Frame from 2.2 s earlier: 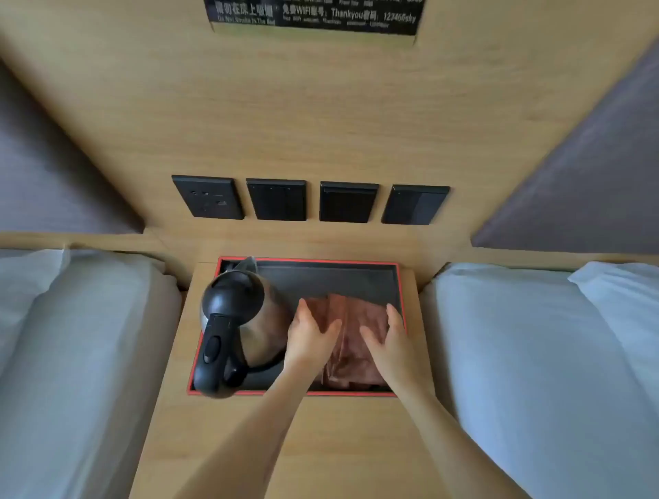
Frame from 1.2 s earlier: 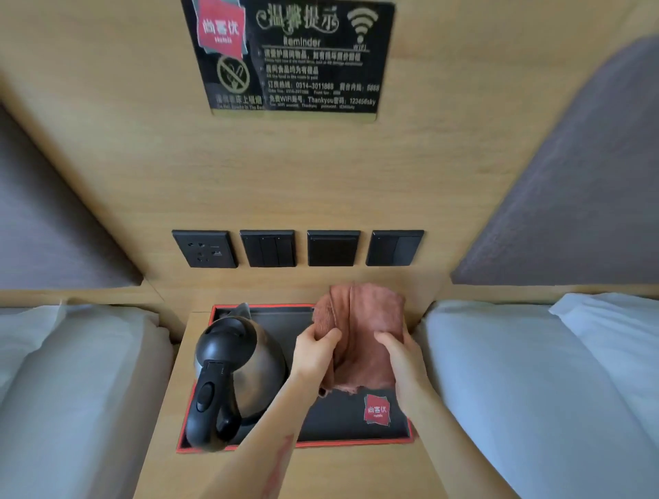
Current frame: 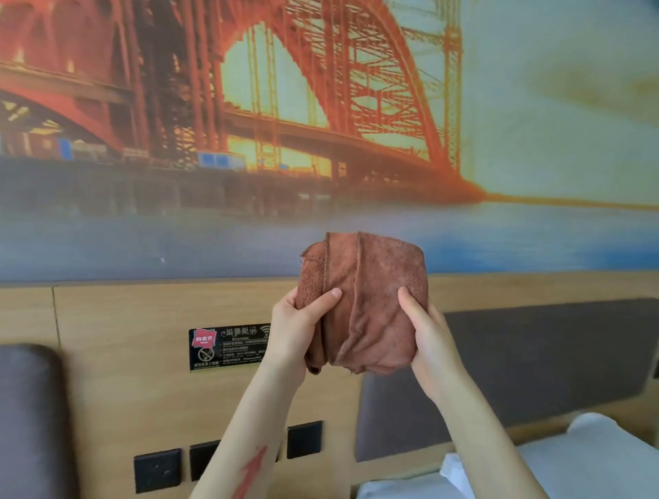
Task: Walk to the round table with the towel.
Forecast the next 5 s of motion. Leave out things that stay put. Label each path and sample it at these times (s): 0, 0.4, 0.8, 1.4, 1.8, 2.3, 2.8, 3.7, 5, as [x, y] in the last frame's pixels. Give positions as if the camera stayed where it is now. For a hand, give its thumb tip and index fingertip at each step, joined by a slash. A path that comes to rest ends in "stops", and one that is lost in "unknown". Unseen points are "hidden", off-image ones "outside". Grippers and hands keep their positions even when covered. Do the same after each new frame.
reddish-brown towel: [362, 301] [533, 340] outside hidden hidden hidden hidden hidden hidden
left hand: [339, 292]/[333, 291] [501, 327]/[501, 318] outside unknown
right hand: [396, 289]/[388, 282] [602, 343]/[588, 321] outside unknown

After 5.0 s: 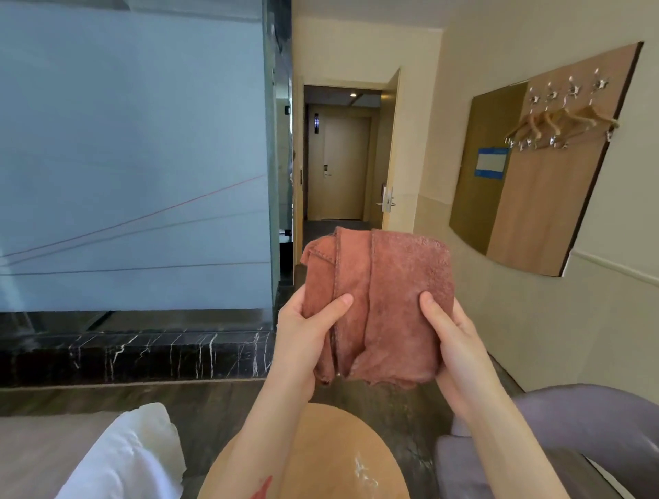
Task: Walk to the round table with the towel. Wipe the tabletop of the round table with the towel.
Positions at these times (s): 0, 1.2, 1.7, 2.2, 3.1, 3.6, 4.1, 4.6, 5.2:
reddish-brown towel: [377, 306] [367, 345] [363, 365] [360, 378] [338, 485] outside outside outside outside
left hand: [350, 295]/[339, 277] [351, 341]/[345, 329] [349, 361]/[343, 350] [346, 373]/[340, 364] [328, 488]/[322, 478] outside/[318, 491] outside outside outside/[337, 498]
right hand: [426, 294]/[420, 274] [391, 335]/[389, 328] [383, 356]/[381, 349] [379, 370]/[378, 364] [352, 482]/[350, 471] [349, 495]/[352, 488] outside outside outside

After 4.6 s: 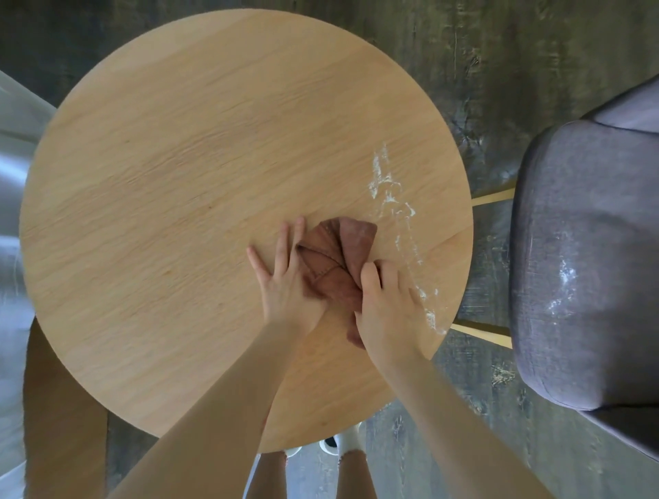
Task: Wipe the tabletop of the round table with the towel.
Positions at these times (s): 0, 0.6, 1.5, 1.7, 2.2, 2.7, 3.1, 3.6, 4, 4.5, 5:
reddish-brown towel: [338, 263] [410, 249] [448, 294] [493, 277] [452, 305] [307, 218] [449, 180] [309, 149] [422, 124] [345, 160] [492, 224]
left hand: [333, 277]/[319, 230] [332, 265]/[326, 228] [335, 266]/[330, 228] [336, 265]/[331, 228] [336, 264]/[331, 225] [331, 277]/[316, 258] [337, 267]/[329, 228] stops
right hand: [363, 322]/[368, 282] [437, 288]/[438, 254] [475, 334]/[479, 299] [502, 330]/[514, 289] [475, 351]/[483, 312] [341, 240]/[329, 204] [479, 212]/[485, 182] [349, 182]/[335, 137] [452, 140]/[450, 118] [377, 203]/[372, 156] [519, 259]/[529, 228]

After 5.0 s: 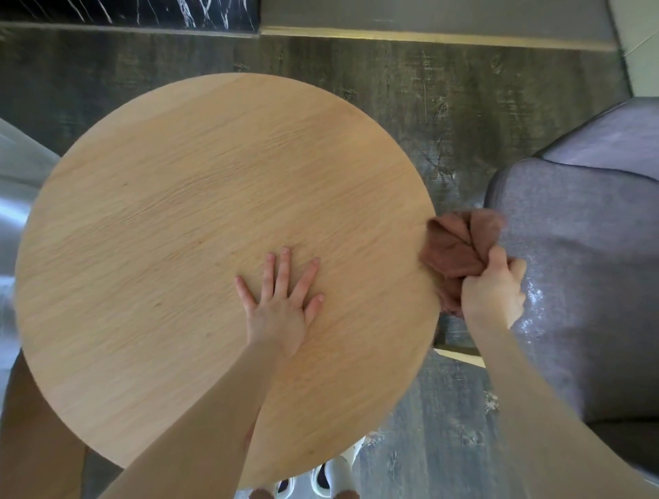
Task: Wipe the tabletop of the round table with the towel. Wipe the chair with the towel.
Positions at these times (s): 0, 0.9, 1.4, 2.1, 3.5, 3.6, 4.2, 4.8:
reddish-brown towel: [459, 249] [463, 293] [428, 301] [578, 317] [628, 307] [625, 308] [578, 299] [590, 245]
left hand: [319, 293]/[311, 257] [326, 290]/[312, 255] [455, 321]/[447, 311] [628, 339]/[587, 319] [601, 331]/[574, 299] [582, 330]/[532, 291] [553, 367]/[471, 344] [538, 363]/[468, 345]
right hand: [485, 280]/[492, 252] [467, 335]/[481, 305] [427, 362]/[452, 308] [563, 395]/[605, 329] [637, 331]/[650, 309] [633, 333]/[647, 312] [586, 320]/[597, 298] [596, 271]/[601, 248]

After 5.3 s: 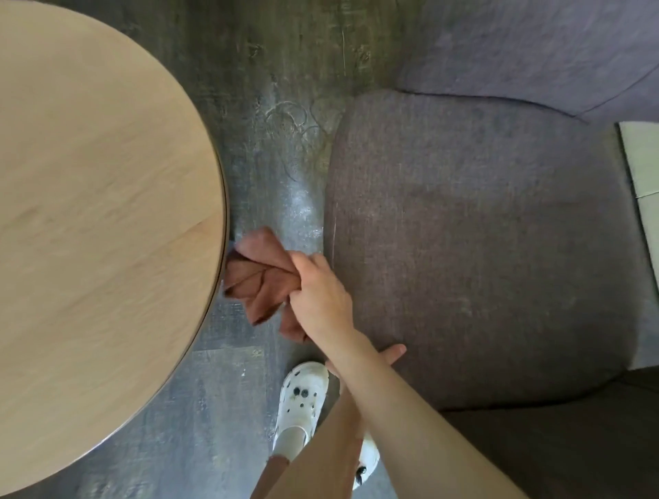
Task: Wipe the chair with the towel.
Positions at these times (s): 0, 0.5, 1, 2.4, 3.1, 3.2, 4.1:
reddish-brown towel: [264, 279] [424, 184] [527, 247] [355, 209] [443, 262] [386, 261] [535, 214]
left hand: [394, 334]/[331, 321] [403, 347]/[320, 327] [402, 347]/[321, 325] [388, 340]/[319, 322] [403, 346]/[322, 322] [392, 343]/[323, 323] [423, 256]/[390, 255]
right hand: [295, 283]/[283, 255] [425, 209]/[436, 193] [523, 275]/[548, 254] [368, 233]/[367, 208] [448, 296]/[459, 264] [399, 296]/[401, 260] [535, 225]/[539, 197]

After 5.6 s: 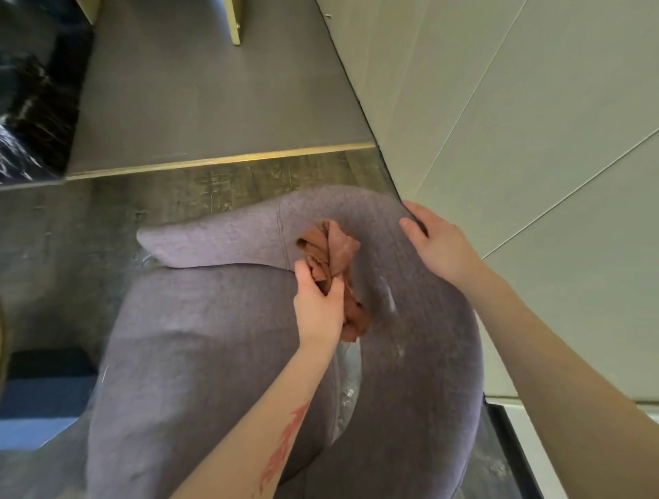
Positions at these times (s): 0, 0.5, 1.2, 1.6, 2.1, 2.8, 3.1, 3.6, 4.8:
reddish-brown towel: [332, 262] [388, 277] [404, 273] [377, 343] [406, 309] [323, 324] [405, 281] [328, 301] [380, 305]
left hand: [335, 273]/[318, 261] [380, 311]/[382, 288] [378, 319]/[377, 268] [363, 376]/[382, 345] [370, 356]/[380, 307] [309, 339]/[315, 304] [388, 320]/[395, 276] [325, 320]/[324, 294] [368, 344]/[382, 317]

